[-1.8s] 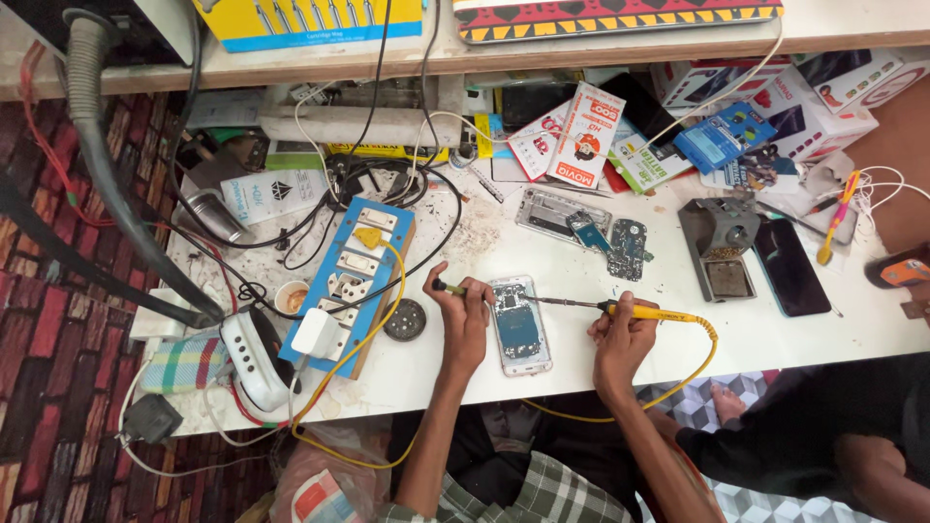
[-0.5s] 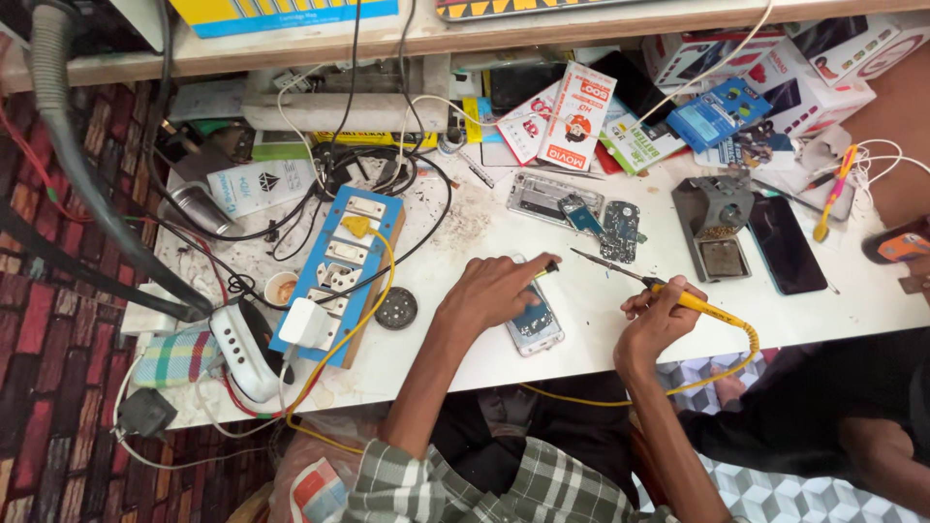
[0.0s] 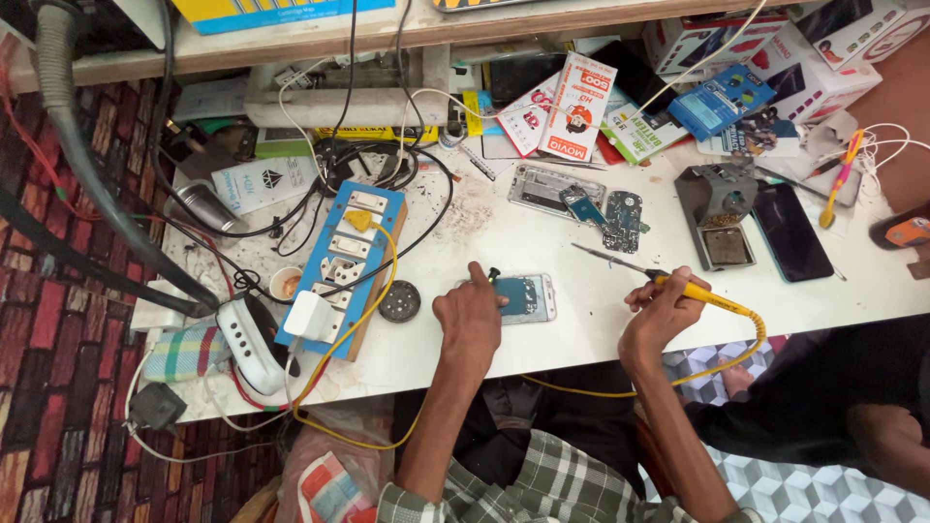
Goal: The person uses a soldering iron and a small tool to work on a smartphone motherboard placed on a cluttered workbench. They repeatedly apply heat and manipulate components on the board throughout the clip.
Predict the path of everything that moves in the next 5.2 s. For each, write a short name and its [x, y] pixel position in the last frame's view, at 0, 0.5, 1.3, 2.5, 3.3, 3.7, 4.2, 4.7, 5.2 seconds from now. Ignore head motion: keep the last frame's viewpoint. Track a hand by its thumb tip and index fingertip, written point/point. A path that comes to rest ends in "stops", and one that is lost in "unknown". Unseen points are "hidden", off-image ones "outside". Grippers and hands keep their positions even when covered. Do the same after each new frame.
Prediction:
yellow soldering iron: [663, 279] [640, 286] [628, 287] [629, 287] [633, 301] stops
small green and black screwdriver: [491, 280] [460, 255] [478, 259] [474, 272] [493, 271] stops
left hand: [498, 301]/[473, 282] [473, 242]/[470, 236] [496, 251]/[486, 230] [490, 266]/[484, 248] [505, 273]/[501, 259] [508, 276]/[500, 271] stops
right hand: [687, 270]/[676, 278] [663, 271]/[649, 282] [645, 271]/[637, 284] [650, 271]/[638, 284] [652, 281]/[642, 294] [647, 285]/[637, 294] stops

